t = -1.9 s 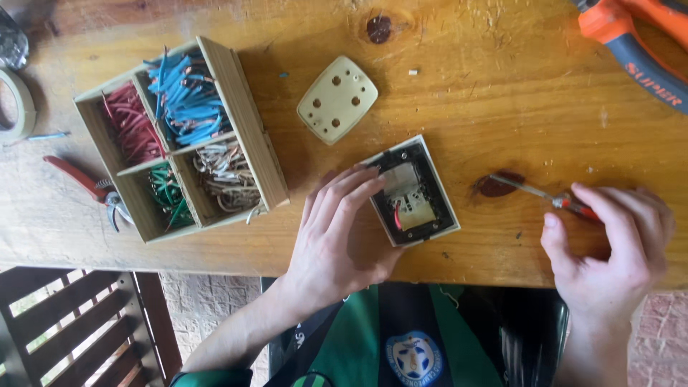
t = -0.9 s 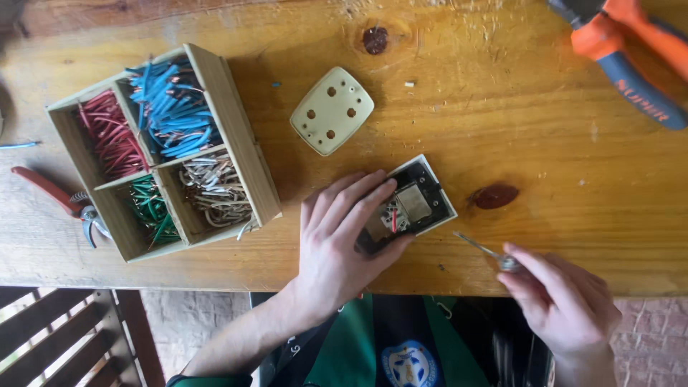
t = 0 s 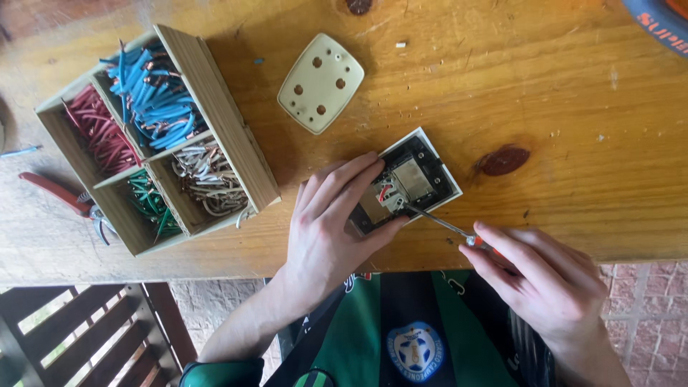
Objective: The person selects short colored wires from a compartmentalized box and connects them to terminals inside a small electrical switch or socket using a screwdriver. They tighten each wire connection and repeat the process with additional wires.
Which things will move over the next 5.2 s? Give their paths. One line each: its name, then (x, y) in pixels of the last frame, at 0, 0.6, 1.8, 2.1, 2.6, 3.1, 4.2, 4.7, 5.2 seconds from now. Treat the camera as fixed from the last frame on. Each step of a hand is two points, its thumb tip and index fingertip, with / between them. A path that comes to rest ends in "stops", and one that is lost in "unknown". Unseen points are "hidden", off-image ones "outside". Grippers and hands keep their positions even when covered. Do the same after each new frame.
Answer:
black and white electrical switch: (401, 186) (401, 187) (401, 186) (400, 186) (402, 187) (403, 188) (393, 192) (390, 198) (390, 198)
orange-handled screwdriver: (473, 240) (469, 240) (474, 234) (473, 238) (472, 235) (471, 235) (530, 159) (541, 147) (552, 142)
left hand: (406, 214)/(380, 164) (407, 212)/(381, 164) (408, 209)/(380, 164) (407, 209)/(381, 165) (408, 211)/(383, 166) (408, 212)/(383, 167) (406, 254)/(365, 194) (240, 247)/(247, 252) (70, 217)/(64, 200)
right hand: (464, 240)/(479, 229) (460, 241)/(475, 229) (463, 246)/(483, 221) (467, 240)/(478, 229) (468, 234)/(471, 231) (475, 233)/(477, 225) (525, 162)/(539, 143) (535, 158)/(544, 132) (548, 152)/(555, 127)

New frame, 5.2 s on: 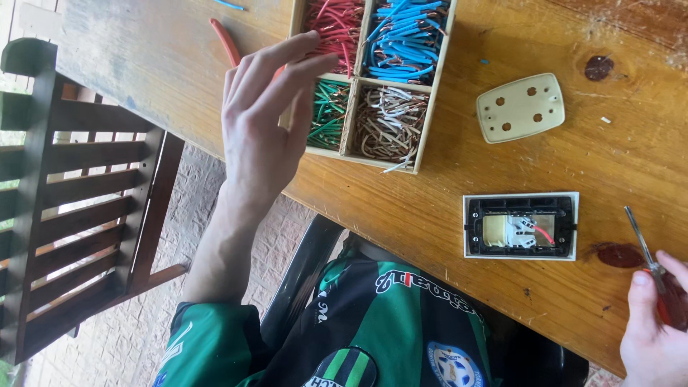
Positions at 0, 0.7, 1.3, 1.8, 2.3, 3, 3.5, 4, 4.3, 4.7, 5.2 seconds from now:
short white wire: hidden hidden hidden hidden hidden hidden (397, 118) (555, 261) (556, 279) (535, 262) (526, 258)
left hand: (311, 76)/(330, 61) (387, 98)/(380, 110) (353, 99)/(370, 92) (396, 107)/(387, 105) (376, 106)/(378, 114) (356, 81)/(362, 78) (387, 114)/(395, 101) (533, 262)/(554, 265) (540, 287)/(559, 283) (524, 278)/(548, 248) (516, 277)/(526, 246)
right hand: (645, 273)/(663, 257) (649, 265)/(664, 253) (648, 269)/(663, 257) (646, 269)/(661, 258) (647, 269)/(661, 257) (655, 265)/(673, 255) (668, 273)/(687, 262) (543, 281)/(565, 268) (558, 281)/(565, 281) (578, 298)/(598, 284) (510, 282)/(527, 280)

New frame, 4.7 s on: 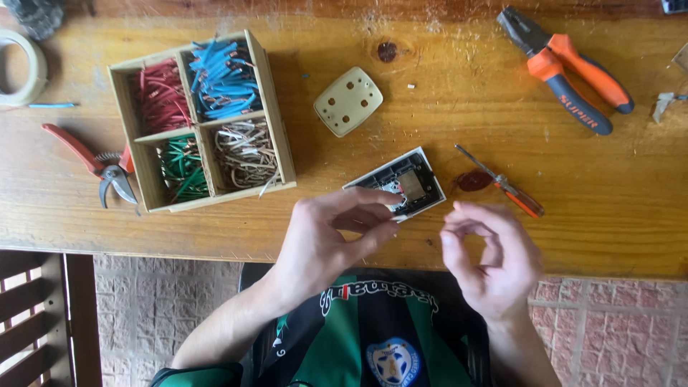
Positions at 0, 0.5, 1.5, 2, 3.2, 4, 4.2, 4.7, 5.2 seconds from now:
orange-handled screwdriver: (500, 180) (500, 180) (500, 180) (500, 180) (500, 180) (500, 180) (500, 180) (507, 188) (469, 232)
short white wire: (398, 218) (395, 218) (422, 206) (422, 206) (410, 204) (407, 203) (416, 208) stops
left hand: (396, 235)/(401, 204) (394, 238)/(391, 209) (400, 215)/(378, 153) (404, 205)/(391, 163) (401, 211)/(395, 168) (401, 214)/(395, 171) (401, 213)/(397, 176) (415, 225)/(391, 174) (403, 217)/(395, 186)
right hand: (447, 231)/(454, 213) (401, 244)/(409, 236) (434, 212)/(437, 206) (434, 212)/(438, 208) (417, 203)/(411, 200) (405, 203)/(406, 201) (427, 217)/(438, 195) (498, 196)/(508, 185) (465, 235)/(473, 222)

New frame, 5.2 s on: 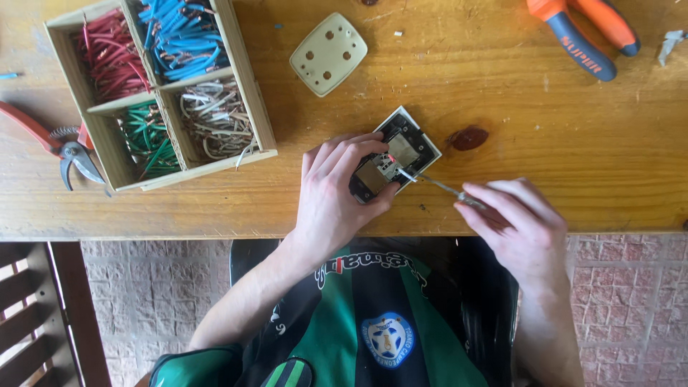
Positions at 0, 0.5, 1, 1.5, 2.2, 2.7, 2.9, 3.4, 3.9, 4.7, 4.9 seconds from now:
black and white electrical switch: (389, 160) (386, 161) (385, 162) (384, 160) (382, 163) (380, 168) stops
orange-handled screwdriver: (463, 197) (455, 196) (456, 193) (456, 191) (458, 195) (449, 209) (448, 209) (447, 208) (445, 209) (442, 213) (438, 216)
short white wire: (406, 175) (406, 176) (404, 177) (403, 178) (401, 182) (399, 188) stops
right hand: (460, 199)/(468, 186) (454, 200)/(458, 186) (455, 195)/(458, 184) (453, 195)/(459, 180) (450, 207)/(467, 188) (454, 209)/(453, 206) (441, 221)/(459, 200) (446, 215)/(455, 202) (448, 213)/(453, 211) (451, 206)/(449, 217) (427, 222)/(442, 203)

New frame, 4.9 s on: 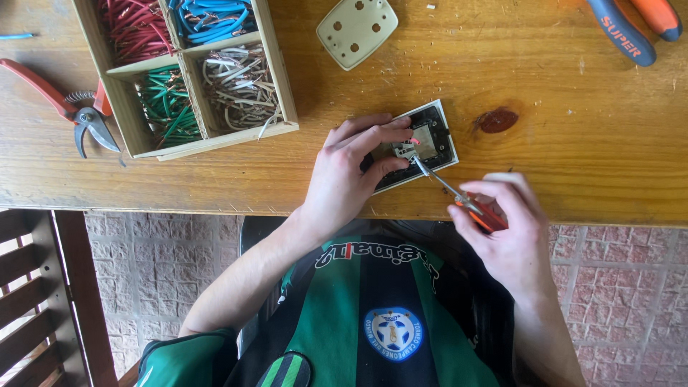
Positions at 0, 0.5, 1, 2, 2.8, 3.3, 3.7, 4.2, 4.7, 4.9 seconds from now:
orange-handled screwdriver: (461, 198) (468, 192) (465, 197) (474, 191) (469, 198) (472, 208) (468, 212) (458, 210) stops
right hand: (449, 204)/(467, 185) (474, 191)/(471, 186) (469, 200)/(471, 196) (484, 187)/(483, 192) (467, 198)/(472, 200) (468, 213)/(486, 211) (461, 216)/(479, 210) (449, 221)/(472, 211) (449, 220)/(469, 222) (447, 221)/(469, 239)

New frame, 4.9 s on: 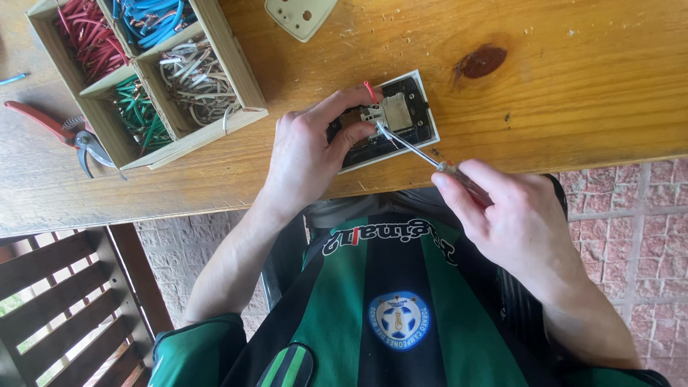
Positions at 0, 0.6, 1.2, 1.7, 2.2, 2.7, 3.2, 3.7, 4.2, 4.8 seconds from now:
black and white electrical switch: (380, 123) (379, 121) (390, 109) (388, 116) (387, 117) (395, 110) (394, 108) (394, 106) (389, 102) (374, 95)
orange-handled screwdriver: (443, 168) (434, 180) (543, 118) (492, 171) (472, 193) (453, 166) (447, 169) (454, 171) (514, 85) (497, 76)
short white wire: (387, 134) (386, 138) (413, 107) (408, 107) (380, 104) (381, 103) (378, 109) (379, 114) (386, 88) (391, 94)
left hand: (376, 124)/(374, 98) (379, 129)/(377, 102) (383, 140)/(362, 104) (399, 154)/(363, 106) (384, 146)/(367, 83) (407, 136)/(372, 96) (407, 136)/(369, 95) (407, 135)/(367, 97) (408, 138)/(370, 74) (389, 146)/(355, 67)
right hand: (437, 181)/(466, 197) (440, 169)/(439, 211) (532, 141)/(523, 138) (498, 193)/(486, 172) (482, 216)/(475, 188) (452, 187)/(459, 161) (444, 188)/(451, 161) (465, 180)/(462, 171) (518, 88)/(533, 81) (487, 108)/(515, 72)

